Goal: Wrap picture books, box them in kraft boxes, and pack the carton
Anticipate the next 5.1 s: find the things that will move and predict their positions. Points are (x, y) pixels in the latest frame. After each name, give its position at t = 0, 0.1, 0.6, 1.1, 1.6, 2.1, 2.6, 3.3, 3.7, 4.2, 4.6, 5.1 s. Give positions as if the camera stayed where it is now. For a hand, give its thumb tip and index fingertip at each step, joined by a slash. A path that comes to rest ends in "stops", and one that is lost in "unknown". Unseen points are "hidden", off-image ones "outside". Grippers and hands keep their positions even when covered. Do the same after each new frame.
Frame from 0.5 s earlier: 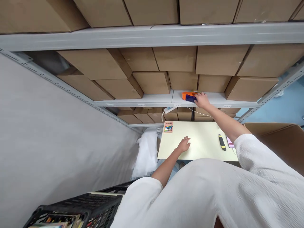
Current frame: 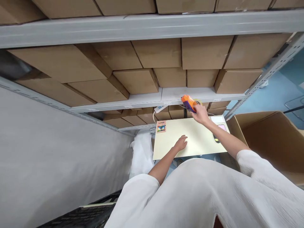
orange and blue tape dispenser: (190, 104) (195, 112) (208, 134) stops
thin white foam wrap sheet: hidden hidden hidden hidden hidden hidden hidden (138, 153) (140, 154) (135, 154) (128, 155) (160, 138)
left hand: (186, 142)/(188, 138) (187, 142)/(189, 138) (190, 148)/(192, 143) (192, 146)/(193, 142) (183, 146)/(183, 141) (155, 164)/(155, 158) (141, 174)/(140, 168) (145, 162)/(144, 159) (148, 157)/(147, 154) (143, 153)/(141, 151) (136, 147)/(136, 143) (160, 147)/(161, 141)
right hand: (191, 112)/(192, 109) (196, 119)/(197, 117) (208, 140)/(208, 138) (207, 140)/(209, 139) (196, 134)/(195, 133) (166, 145)/(165, 145) (147, 154)/(145, 154) (148, 148)/(147, 148) (146, 149)/(147, 148) unknown

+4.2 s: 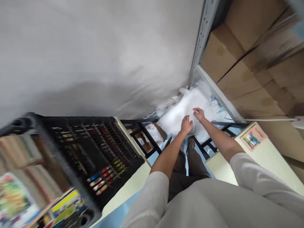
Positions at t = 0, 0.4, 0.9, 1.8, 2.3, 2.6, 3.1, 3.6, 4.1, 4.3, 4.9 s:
small pink picture book: (253, 137) (253, 137) (253, 137) (253, 137) (253, 137) (253, 137) (253, 137) (251, 138) (247, 136) (248, 136) (260, 143)
thin white foam wrap sheet: (185, 112) (194, 122) (255, 165) (248, 173) (244, 171) (239, 170) stops
left hand: (191, 121)/(190, 115) (209, 126)/(210, 118) (238, 170)/(243, 161) (235, 178)/(236, 169) (229, 173)/(230, 165) (231, 172)/(234, 162) (225, 166)/(232, 157) (221, 167)/(234, 160) stops

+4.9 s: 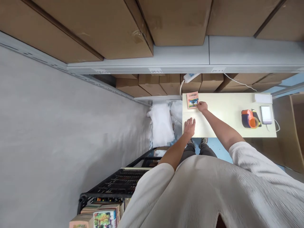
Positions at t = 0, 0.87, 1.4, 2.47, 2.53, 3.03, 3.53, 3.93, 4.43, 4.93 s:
small pink picture book: (192, 100) (210, 121) (210, 119) (209, 119) (208, 120) (208, 120) (207, 119) (201, 118) (196, 119) (196, 120)
thin white foam wrap sheet: (202, 122) (202, 122) (210, 121) (207, 119) (206, 119) (207, 120) (206, 119) (199, 118) (195, 119) (194, 120)
left hand: (193, 129)/(195, 119) (194, 129)/(195, 120) (211, 129)/(215, 124) (204, 130)/(206, 121) (203, 130)/(205, 120) (204, 129)/(208, 124) (211, 126)/(208, 123) (201, 123)/(201, 121) (191, 124)/(191, 119) (191, 126)/(192, 121)
right hand: (198, 105)/(197, 107) (218, 126)/(216, 123) (219, 125)/(221, 123) (211, 125)/(209, 121) (210, 126)/(208, 121) (212, 125)/(210, 122) (211, 119)/(211, 122) (205, 115)/(204, 122) (198, 120)/(196, 124) (200, 123)/(199, 123)

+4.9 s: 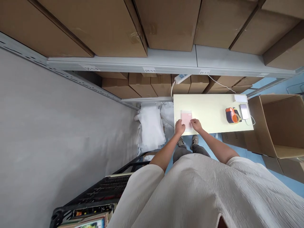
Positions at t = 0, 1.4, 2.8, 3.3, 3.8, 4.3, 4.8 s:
black and yellow utility knife: (238, 115) (236, 112) (235, 108) (208, 117) (201, 115) (199, 113) (201, 126)
small pink picture book: (187, 119) (205, 113) stops
thin white foam wrap sheet: (185, 119) (203, 113) (205, 115) (200, 117) (200, 115) (200, 115) (206, 115)
left hand: (183, 125)/(183, 120) (208, 120)/(208, 116) (205, 122)/(206, 119) (187, 129)/(188, 124) (186, 130)/(187, 124) stops
right hand: (191, 121)/(189, 122) (237, 117)/(235, 115) (233, 112)/(229, 108) (207, 119)/(207, 119) (202, 115)/(202, 118) (200, 115)/(201, 116) (203, 128)/(204, 130)

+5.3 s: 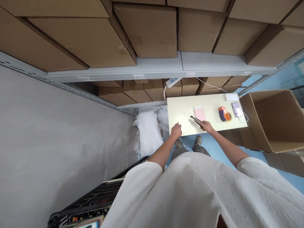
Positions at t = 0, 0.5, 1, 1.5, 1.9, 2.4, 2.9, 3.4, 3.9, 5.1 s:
black and yellow utility knife: (196, 121) (200, 116) (224, 83) (228, 63) (228, 62) (234, 62) stops
small pink picture book: (200, 114) (200, 114) (200, 114) (200, 114) (200, 114) (200, 113) (200, 114) (195, 114) (190, 116) (180, 109)
thin white foam wrap sheet: (199, 114) (199, 114) (199, 114) (199, 114) (199, 114) (200, 114) (199, 114) (195, 115) (190, 117) (180, 111)
left hand: (179, 131)/(181, 126) (180, 130)/(181, 127) (194, 123)/(196, 119) (200, 121)/(201, 118) (200, 120)/(200, 118) (198, 121)/(199, 117) (200, 123)/(199, 117) (191, 116)/(191, 113) (187, 119)/(183, 114) (180, 122)/(181, 116)
right hand: (198, 121)/(200, 126) (200, 116)/(201, 119) (227, 85)/(224, 84) (233, 66)/(231, 64) (233, 65)/(230, 62) (208, 110)/(205, 108) (204, 117)/(204, 116) (198, 116)/(198, 116) (195, 119)/(194, 118) (184, 115)/(186, 112)

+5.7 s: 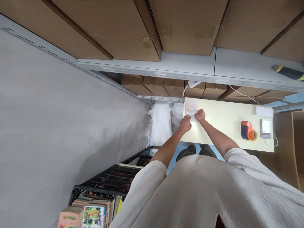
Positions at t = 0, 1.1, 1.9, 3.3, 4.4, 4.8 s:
left hand: (190, 124)/(191, 117) (190, 124)/(191, 117) (201, 155)/(198, 145) outside outside outside
right hand: (196, 115)/(197, 112) (201, 118)/(199, 117) (209, 143)/(205, 142) outside outside outside

